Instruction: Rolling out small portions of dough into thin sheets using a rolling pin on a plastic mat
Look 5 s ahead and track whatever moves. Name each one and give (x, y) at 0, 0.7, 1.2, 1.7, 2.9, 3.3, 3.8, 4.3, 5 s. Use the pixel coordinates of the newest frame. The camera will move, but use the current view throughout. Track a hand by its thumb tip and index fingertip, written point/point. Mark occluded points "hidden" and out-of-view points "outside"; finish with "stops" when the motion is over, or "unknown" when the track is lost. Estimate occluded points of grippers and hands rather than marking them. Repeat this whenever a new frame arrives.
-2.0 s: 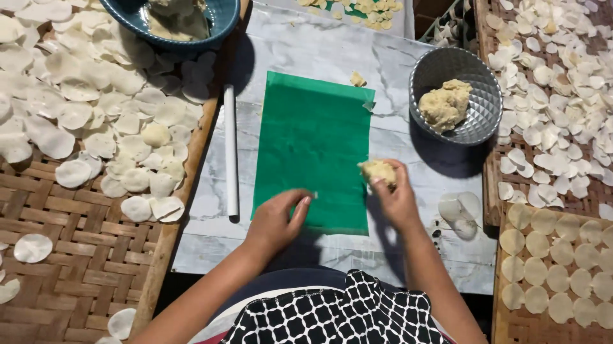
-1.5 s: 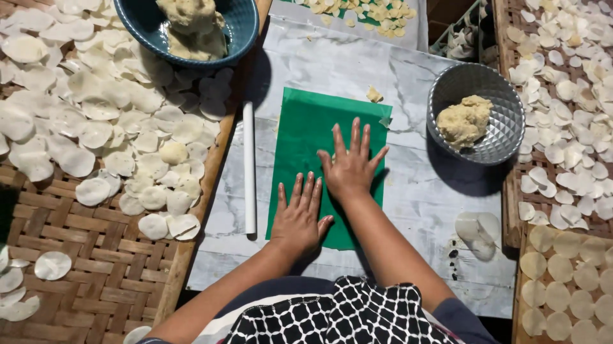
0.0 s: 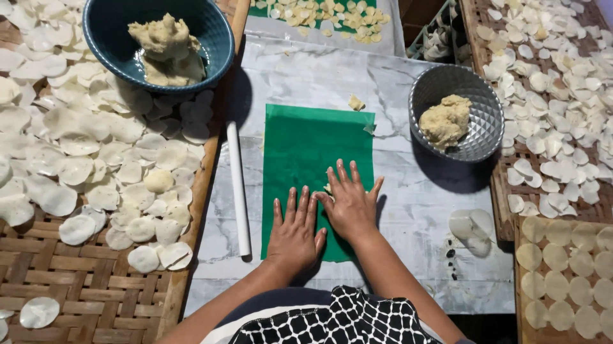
small portion of dough: (329, 191) (350, 207) (352, 204) (357, 208) stops
white rolling pin: (239, 189) (239, 189) (233, 171) (348, 207) (350, 213) (356, 200) (352, 194) (354, 200) (358, 216)
left hand: (325, 231)/(313, 197) (316, 217)/(305, 183) (234, 197)/(214, 169) (329, 210)/(334, 203) (337, 192)/(332, 168) (341, 178)/(335, 155) (339, 168)/(331, 143) (337, 174)/(327, 148) (332, 193)/(322, 167)
right hand: (317, 194)/(329, 172) (335, 210)/(359, 195) (341, 219)/(367, 193) (374, 193)/(385, 202) (379, 199)/(386, 215) (386, 189)/(390, 204) (381, 181)/(388, 199) (381, 188)/(386, 205) (384, 202)/(392, 220)

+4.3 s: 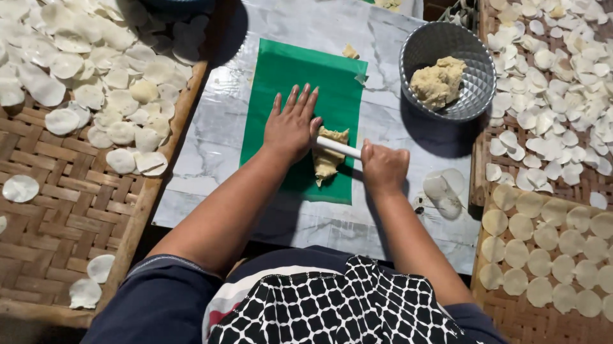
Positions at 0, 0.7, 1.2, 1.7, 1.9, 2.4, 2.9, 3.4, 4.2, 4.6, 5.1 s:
white rolling pin: (332, 145) (333, 163) (327, 171) (338, 144) (335, 143) (336, 138) (337, 137) (341, 140) (338, 144) stops
left hand: (321, 120)/(316, 93) (314, 138)/(308, 111) (312, 146)/(310, 118) (333, 140)/(329, 111) (324, 130)/(321, 109) (336, 186)/(345, 158) (338, 189)/(337, 175) (339, 186)/(341, 170) (324, 138)/(326, 111) (321, 132)/(318, 103) (321, 121)/(318, 97)
right hand: (365, 142)/(368, 162) (366, 157)/(371, 178) (359, 164)/(363, 181) (360, 151)/(373, 157) (362, 141)/(371, 132) (353, 134)/(369, 125) (310, 121)/(318, 95) (323, 123)/(334, 95) (353, 149)/(378, 129) (351, 146)/(376, 125) (353, 141)/(365, 152)

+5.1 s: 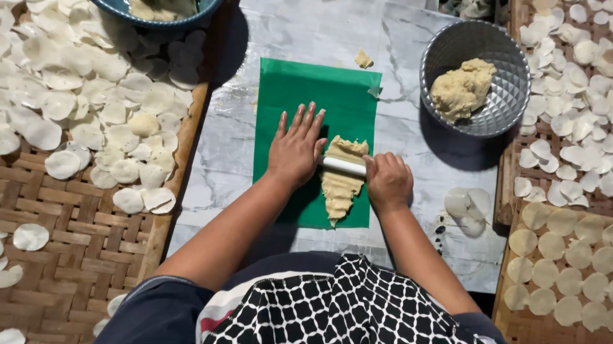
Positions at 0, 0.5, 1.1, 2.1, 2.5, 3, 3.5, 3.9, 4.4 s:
white rolling pin: (343, 165) (347, 148) (347, 150) (346, 170) (344, 171) (345, 165) (344, 170) (344, 180) (343, 178)
left hand: (326, 141)/(322, 112) (324, 119)/(325, 93) (329, 123)/(327, 91) (317, 171)/(314, 160) (330, 156)/(322, 128) (328, 151)/(323, 125) (310, 152)/(299, 118) (322, 153)/(320, 126) (317, 158)/(318, 126)
right hand: (361, 158)/(375, 169) (375, 137)/(381, 151) (378, 143)/(386, 146) (376, 186)/(373, 170) (365, 169)/(381, 147) (367, 165)/(385, 143) (362, 190)/(369, 167) (361, 195)/(371, 169) (360, 188)/(384, 162)

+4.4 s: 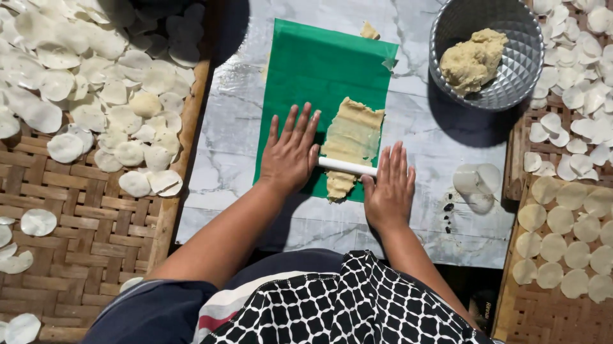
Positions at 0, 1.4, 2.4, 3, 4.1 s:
white rolling pin: (344, 166) (343, 176) (351, 147) (348, 158) (344, 171)
left hand: (317, 146)/(318, 112) (319, 155)/(316, 122) (333, 101)/(320, 70) (326, 128)/(317, 93) (326, 147)/(322, 113)
right hand: (362, 176)/(386, 148) (359, 187)/(383, 162) (377, 137)/(401, 114) (369, 159)/(392, 135) (367, 173)/(388, 148)

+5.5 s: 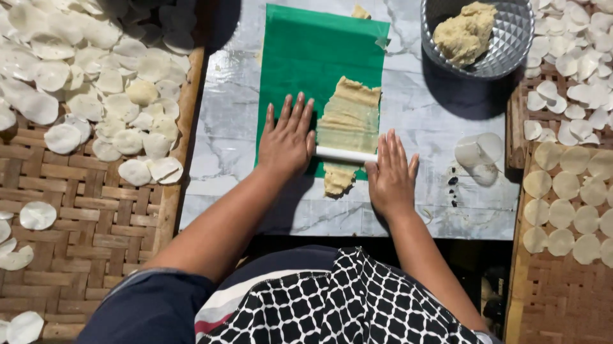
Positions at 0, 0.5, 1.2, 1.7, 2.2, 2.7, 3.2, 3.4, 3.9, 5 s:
white rolling pin: (344, 155) (344, 151) (345, 150) (346, 158) (346, 161) (351, 142) (346, 120) (351, 137) (347, 155) (340, 165)
left hand: (314, 134)/(311, 101) (314, 135)/(310, 103) (318, 135)/(314, 106) (320, 156)/(318, 126) (313, 168)/(321, 142) (310, 162)/(306, 151) (301, 156)/(299, 150) (301, 156)/(300, 144) (324, 143)/(320, 113) (315, 146)/(310, 113)
right hand: (368, 162)/(382, 136) (367, 159)/(384, 134) (366, 156)/(384, 131) (364, 172)/(384, 145) (361, 180)/(387, 153) (339, 201)/(344, 192) (360, 174)/(360, 152) (408, 172)/(401, 157) (383, 146)/(393, 127) (367, 162)/(387, 137)

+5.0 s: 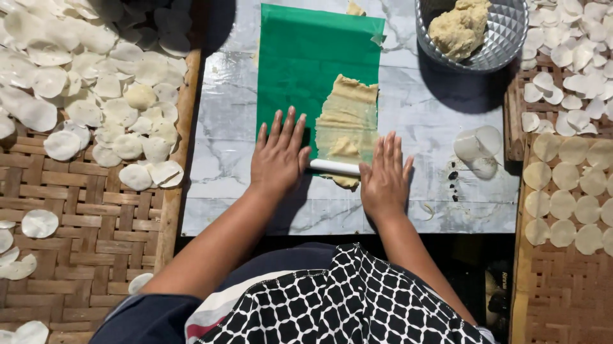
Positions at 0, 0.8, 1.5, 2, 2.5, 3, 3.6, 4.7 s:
white rolling pin: (335, 167) (339, 163) (343, 182) (342, 152) stops
left hand: (310, 149)/(304, 117) (318, 135)/(301, 107) (302, 179)/(310, 167) (313, 143)/(309, 116) (313, 148)/(310, 116) (315, 142)/(309, 110) (315, 144)/(308, 114) (313, 137)/(307, 109)
right hand: (362, 164)/(381, 139) (365, 153)/(382, 130) (378, 197)/(376, 178) (369, 153)/(382, 129) (359, 157)/(382, 130) (360, 159)/(380, 132) (357, 159)/(381, 131) (355, 154)/(380, 126)

